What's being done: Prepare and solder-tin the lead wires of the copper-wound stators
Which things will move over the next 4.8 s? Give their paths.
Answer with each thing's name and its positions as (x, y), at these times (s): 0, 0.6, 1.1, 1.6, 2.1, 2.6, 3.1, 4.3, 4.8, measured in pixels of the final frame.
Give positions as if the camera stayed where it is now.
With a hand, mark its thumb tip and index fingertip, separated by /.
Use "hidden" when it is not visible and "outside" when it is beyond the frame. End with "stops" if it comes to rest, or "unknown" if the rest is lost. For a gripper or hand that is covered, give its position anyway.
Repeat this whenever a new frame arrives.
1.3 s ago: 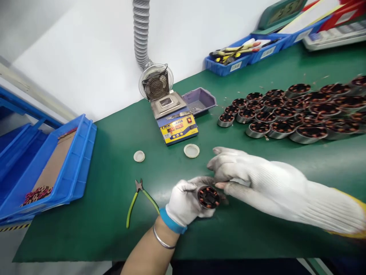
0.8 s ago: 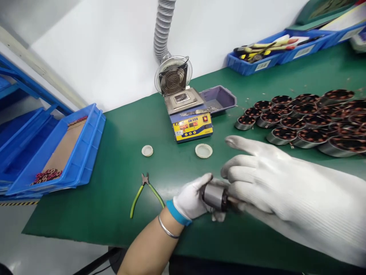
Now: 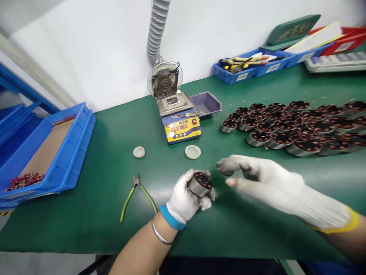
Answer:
copper-wound stator: (200, 184) (204, 182) (202, 183) (207, 188) (201, 180) (208, 203) (208, 195) (218, 189) (221, 168)
left hand: (193, 166)/(210, 177) (198, 169)/(199, 174) (192, 163)/(201, 176) (200, 173)/(217, 184) (196, 167)/(201, 177) (196, 163)/(206, 181) unknown
right hand: (224, 173)/(223, 169) (214, 175)/(214, 181) (212, 184)/(212, 191) (221, 172)/(225, 180) (210, 192)/(201, 198) (208, 185)/(206, 192) (216, 189)/(212, 193) (216, 195)/(208, 172) (217, 176)/(212, 159)

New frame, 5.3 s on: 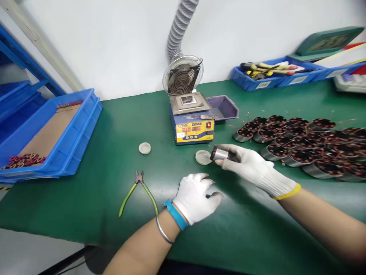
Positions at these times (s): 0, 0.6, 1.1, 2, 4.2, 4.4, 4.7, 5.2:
copper-wound stator: (221, 154) (221, 138) (192, 84) (236, 76) hidden hidden hidden hidden
left hand: (219, 195)/(215, 186) (219, 196)/(214, 181) (214, 193)/(207, 178) (207, 190)/(204, 174) (221, 187)/(217, 181) (213, 184)/(211, 177) (213, 187)/(211, 179) (216, 187)/(217, 183)
right hand: (215, 159)/(214, 147) (218, 140)/(207, 133) (186, 95)/(187, 86) (229, 73)/(223, 75) unknown

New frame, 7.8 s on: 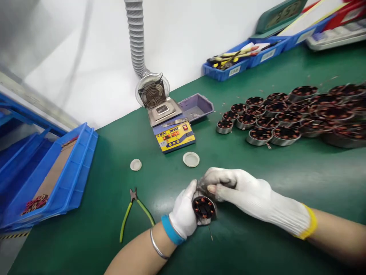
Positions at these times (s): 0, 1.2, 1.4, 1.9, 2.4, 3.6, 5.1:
copper-wound stator: (204, 208) (215, 192) (205, 183) (212, 201) (223, 215) (228, 224) (217, 185)
right hand: (203, 186)/(207, 191) (233, 167)/(238, 177) (215, 184)/(216, 181) (215, 181)/(222, 192) (225, 197)/(217, 206) (228, 207)/(233, 221) (211, 198)/(201, 174)

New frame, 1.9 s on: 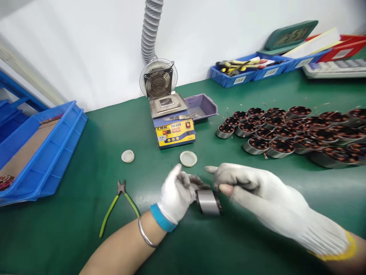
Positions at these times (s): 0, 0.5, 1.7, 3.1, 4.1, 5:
copper-wound stator: (208, 202) (221, 218) (224, 226) (211, 186) (216, 189) (202, 152)
left hand: (187, 162)/(190, 185) (194, 165)/(204, 190) (208, 177)/(218, 208) (195, 173)/(192, 165) (200, 179)/(190, 182) (206, 196)/(196, 199)
right hand: (215, 182)/(220, 194) (228, 201)/(219, 209) (229, 211)/(233, 226) (205, 198)/(196, 173) (214, 196)/(200, 178) (188, 148)/(196, 151)

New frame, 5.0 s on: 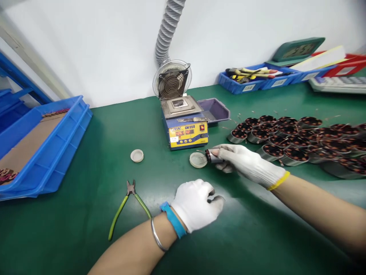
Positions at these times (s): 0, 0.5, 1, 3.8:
copper-wound stator: (214, 156) (214, 154) (208, 100) outside
left hand: (221, 201)/(210, 203) (221, 199)/(211, 202) (221, 199)/(211, 201) (215, 193)/(212, 194)
right hand: (204, 151)/(210, 155) (209, 160)/(205, 147) (201, 100)/(204, 88) (300, 184)/(295, 150)

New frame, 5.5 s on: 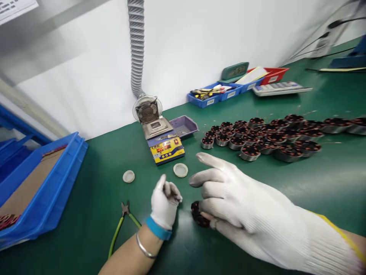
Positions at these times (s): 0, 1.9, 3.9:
copper-wound stator: (201, 213) (210, 221) (235, 252)
left hand: (170, 172)/(171, 195) (193, 182)/(201, 206) (208, 189)/(217, 214)
right hand: (208, 203)/(206, 217) (216, 214)/(215, 225) unknown

